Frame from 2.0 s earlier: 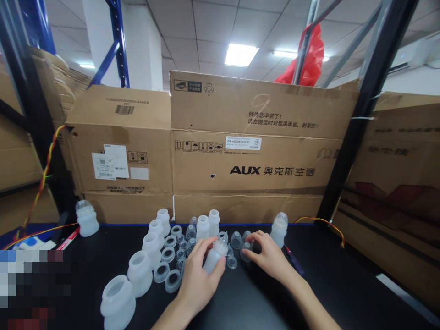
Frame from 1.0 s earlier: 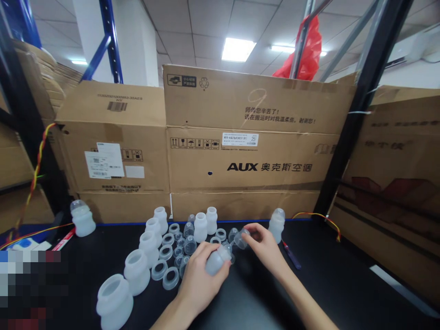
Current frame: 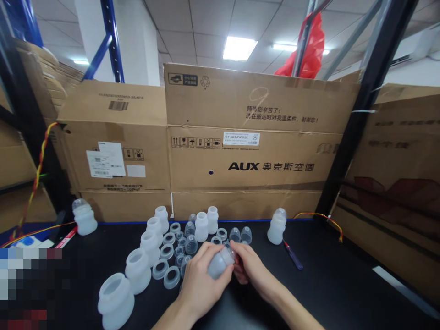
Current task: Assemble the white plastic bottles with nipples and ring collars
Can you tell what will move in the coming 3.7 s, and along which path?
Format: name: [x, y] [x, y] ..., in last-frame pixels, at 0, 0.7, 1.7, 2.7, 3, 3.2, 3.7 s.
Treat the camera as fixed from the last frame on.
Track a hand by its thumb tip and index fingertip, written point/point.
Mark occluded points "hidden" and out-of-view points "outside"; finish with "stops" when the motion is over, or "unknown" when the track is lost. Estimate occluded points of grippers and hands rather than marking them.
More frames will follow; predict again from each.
white plastic bottle: [220, 263] [213, 255] [215, 258] [217, 260] [217, 260] [217, 259] [216, 254]
clear dome cap: [234, 258] hidden hidden hidden hidden hidden [245, 249]
left hand: [227, 265]/[228, 250] [223, 252]/[221, 243] [226, 256]/[224, 248] [226, 262]/[223, 246] [224, 262]/[222, 246] [224, 261]/[221, 245] [221, 254]/[219, 241]
right hand: [230, 239]/[236, 259] [230, 241]/[228, 245] [226, 245]/[220, 244] [231, 248]/[225, 245] [232, 251]/[225, 248] [232, 250]/[224, 241] [241, 252]/[239, 242]

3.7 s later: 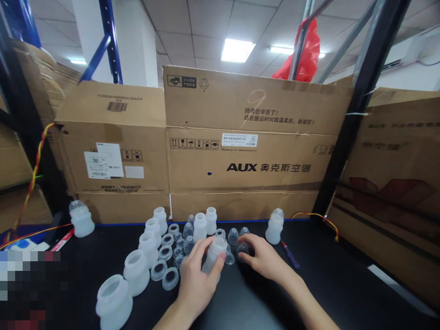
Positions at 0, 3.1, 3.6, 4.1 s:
white plastic bottle: [214, 255] [268, 234] stops
clear dome cap: [243, 249] [272, 220] stops

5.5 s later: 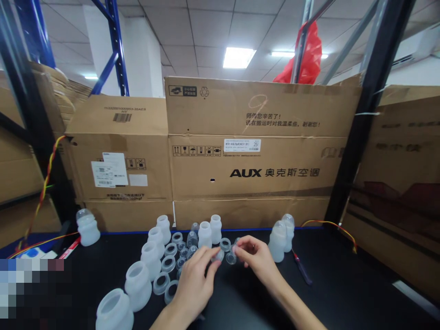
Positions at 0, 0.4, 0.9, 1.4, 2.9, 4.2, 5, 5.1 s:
translucent ring collar: [219, 255] [221, 253] [226, 257] [228, 258] [220, 260] stops
clear silicone nipple: [236, 248] [228, 258] [230, 257] [228, 261] [219, 265] stops
left hand: [218, 261]/[223, 253] [220, 259]/[221, 250] [227, 266]/[226, 258] [226, 262]/[227, 260] [221, 257]/[218, 263] [223, 261]/[222, 259] [223, 261]/[221, 262] [223, 260]/[222, 263]
right hand: [233, 249]/[235, 247] [226, 256]/[228, 256] [227, 256]/[233, 252] [224, 258]/[227, 253] [221, 262]/[214, 258] [224, 260]/[218, 251] [224, 261]/[218, 259] [224, 261]/[218, 258]

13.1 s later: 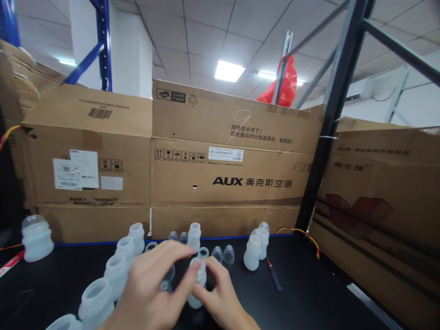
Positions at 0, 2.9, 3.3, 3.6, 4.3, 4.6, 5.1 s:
white plastic bottle: [197, 285] [192, 276] [199, 289] [201, 290] [200, 292] [210, 288] [241, 260]
translucent ring collar: [197, 266] [193, 271] [200, 272] [203, 272] [202, 274] [212, 271] [243, 250]
clear silicone nipple: [197, 261] [200, 264] [201, 266] [204, 262] [203, 263] [214, 262] [244, 243]
clear dome cap: [217, 254] [217, 258] [220, 246] [205, 261] [202, 262] [213, 264] [244, 244]
left hand: [196, 272]/[192, 248] outside [203, 292]/[202, 274] [205, 294]/[207, 278] [204, 292]/[209, 276] [207, 312]/[201, 294] [192, 293]/[192, 290]
right hand: [190, 286]/[193, 274] [218, 259]/[220, 249] [223, 245]/[221, 239] [207, 271]/[204, 253] [200, 280]/[197, 266] [213, 278]/[209, 250] [246, 247]/[241, 237]

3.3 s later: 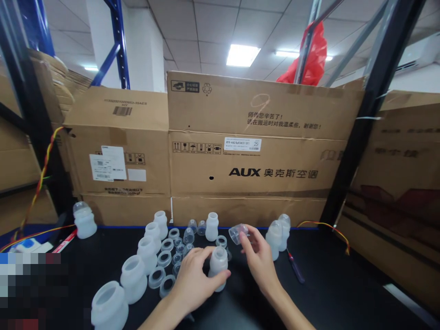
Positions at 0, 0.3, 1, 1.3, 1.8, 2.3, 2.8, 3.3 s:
white plastic bottle: [219, 271] [221, 273] [221, 274] [229, 271] [260, 249] stops
translucent ring collar: [219, 257] [222, 256] [221, 258] [231, 257] [261, 239] stops
clear silicone nipple: [219, 251] [222, 248] [221, 249] [232, 249] [262, 232] stops
clear dome cap: [238, 234] [224, 247] [221, 248] [232, 251] [262, 233] [264, 230] stops
translucent ring collar: [221, 241] [221, 241] [221, 241] [221, 241] [221, 241] [221, 241] [216, 256] [216, 264]
clear silicone nipple: [228, 255] [228, 255] [228, 255] [228, 255] [228, 255] [227, 254] [222, 260] [221, 266]
left hand: [223, 274]/[221, 259] [225, 277]/[226, 263] [224, 275]/[228, 261] [227, 292]/[221, 276] [212, 274]/[212, 272] [211, 272]/[212, 274] [211, 274]/[219, 248] [208, 271]/[220, 255]
right hand: [241, 234]/[239, 228] [226, 256]/[223, 239] [220, 264]/[216, 251] [232, 263]/[227, 238] [264, 237]/[260, 227] [230, 256]/[223, 237] [221, 269]/[216, 249] [215, 273]/[214, 258]

